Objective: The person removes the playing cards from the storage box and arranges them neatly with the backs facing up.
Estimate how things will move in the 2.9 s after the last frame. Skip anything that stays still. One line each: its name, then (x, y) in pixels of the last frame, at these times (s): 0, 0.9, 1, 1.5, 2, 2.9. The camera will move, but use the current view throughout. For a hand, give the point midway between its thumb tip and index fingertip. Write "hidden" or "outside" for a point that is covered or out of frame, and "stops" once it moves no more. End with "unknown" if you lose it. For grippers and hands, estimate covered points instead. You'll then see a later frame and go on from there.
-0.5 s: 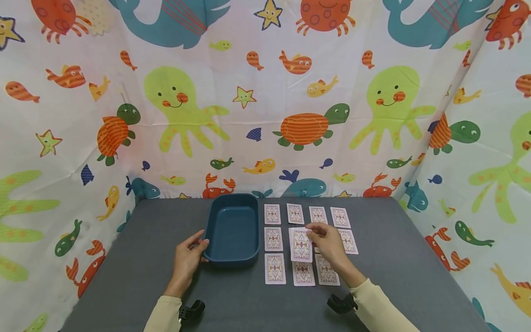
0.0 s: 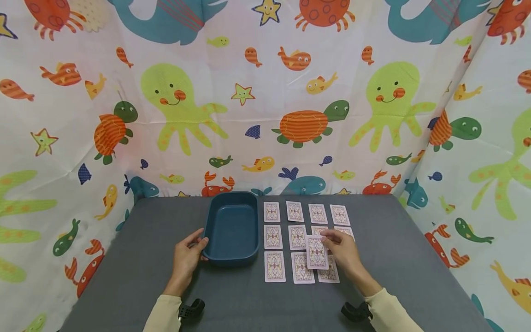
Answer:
playing card with patterned back: (317, 253) (347, 258) (348, 260) (353, 264) stops
right hand: (323, 235) (351, 241) (353, 242) (358, 247) (356, 250) (344, 232)

